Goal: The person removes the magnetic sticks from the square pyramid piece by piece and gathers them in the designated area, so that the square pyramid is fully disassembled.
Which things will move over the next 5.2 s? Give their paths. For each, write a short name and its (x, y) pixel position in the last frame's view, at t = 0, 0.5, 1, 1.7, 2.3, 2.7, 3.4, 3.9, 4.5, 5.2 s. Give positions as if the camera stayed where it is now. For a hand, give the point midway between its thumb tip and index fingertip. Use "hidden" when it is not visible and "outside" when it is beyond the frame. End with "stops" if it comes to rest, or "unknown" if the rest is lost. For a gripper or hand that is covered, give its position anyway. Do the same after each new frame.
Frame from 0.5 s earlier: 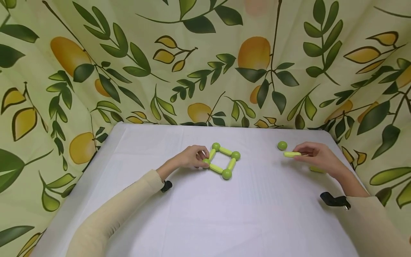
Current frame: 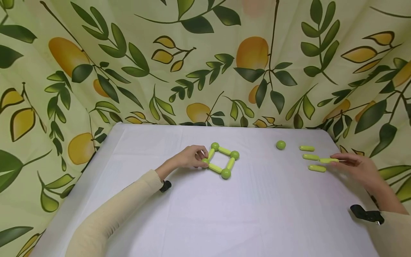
light green magnetic stick: (329, 161) (332, 159) (328, 153) (325, 151) stops
light green magnetic stick: (225, 151) (225, 151) (225, 151) (225, 151) (225, 151) (225, 152) (225, 159) (226, 162) stops
green magnetic ball: (215, 146) (215, 146) (215, 146) (215, 146) (215, 146) (215, 147) (219, 151) (221, 154) (223, 154) (224, 154)
light green magnetic stick: (215, 168) (215, 168) (215, 168) (215, 168) (215, 168) (214, 169) (206, 170) stops
green magnetic ball-and-stick assembly: (229, 164) (229, 164) (230, 165) (229, 165) (229, 166) (229, 166) (222, 174) (220, 177) stops
right hand: (336, 162) (339, 161) (336, 155) (335, 153) (334, 153) (334, 153) (283, 150) (257, 155) (236, 154) (230, 157)

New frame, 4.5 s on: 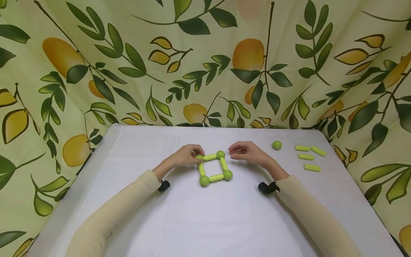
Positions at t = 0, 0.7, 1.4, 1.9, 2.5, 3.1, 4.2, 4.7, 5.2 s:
light green magnetic stick: (223, 164) (224, 165) (223, 164) (224, 164) (226, 165) (238, 161) (325, 160) stops
left hand: (205, 160) (214, 157) (222, 156) (221, 156) (221, 157) (220, 157) (214, 160) stops
right hand: (233, 155) (227, 158) (226, 163) (225, 165) (229, 164) (240, 160) (326, 162) stops

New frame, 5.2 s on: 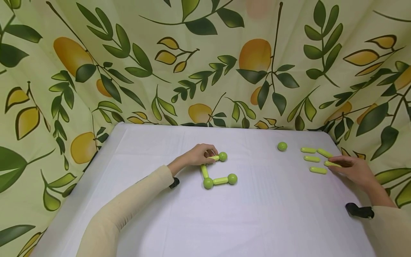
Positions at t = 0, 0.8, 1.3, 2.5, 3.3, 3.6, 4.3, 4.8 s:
green magnetic ball: (223, 156) (223, 157) (223, 157) (231, 160) (240, 159) (252, 155) (262, 146) (262, 146)
right hand: (334, 166) (310, 151) (262, 151) (231, 161) (241, 161) (253, 156) (263, 147) (264, 146)

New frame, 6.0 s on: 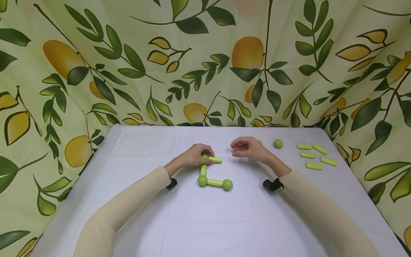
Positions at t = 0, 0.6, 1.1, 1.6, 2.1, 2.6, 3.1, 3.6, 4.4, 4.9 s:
light green magnetic stick: (216, 160) (217, 160) (218, 161) (220, 162) (240, 160) (284, 165) (316, 176) (319, 178) stops
right hand: (235, 151) (224, 162) (222, 163) (223, 164) (244, 162) (288, 167) (322, 178) (325, 178) (315, 166) (278, 160)

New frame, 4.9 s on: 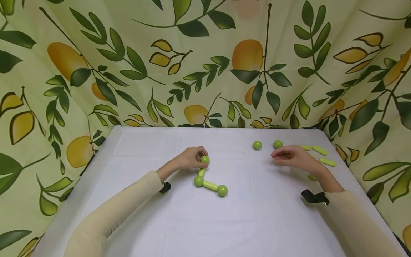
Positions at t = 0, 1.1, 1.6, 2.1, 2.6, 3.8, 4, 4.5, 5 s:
green magnetic ball: (205, 160) (212, 161) (218, 160) (225, 161) (225, 161) (254, 159) (264, 160) (280, 160) (269, 156)
light green magnetic stick: (202, 172) (207, 167) (210, 163) (214, 162) (215, 163) (213, 161) stops
green magnetic ball-and-stick assembly: (210, 186) (206, 187) (201, 180) (203, 176) stops
left hand: (209, 163) (211, 166) (214, 166) (219, 164) (218, 166) (216, 164) stops
right hand: (278, 161) (236, 161) (231, 161) (226, 163) (227, 164) (257, 162) (267, 161) (283, 160) (273, 157)

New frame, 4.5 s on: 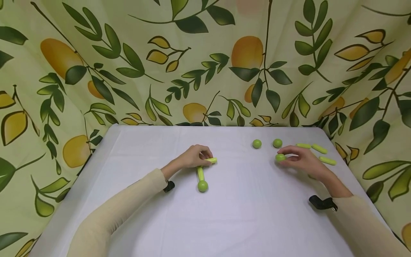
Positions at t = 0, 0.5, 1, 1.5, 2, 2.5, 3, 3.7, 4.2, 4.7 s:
green magnetic ball: (280, 159) (269, 155) (269, 155) (271, 159) stops
light green magnetic stick: (211, 161) (211, 161) (211, 162) (216, 163) (216, 163) (218, 164) (219, 165) (234, 160) (265, 162) (320, 164)
right hand: (283, 159) (273, 156) (273, 154) (259, 152) (234, 161) (223, 164) (220, 168) (236, 164) (268, 164) (324, 167)

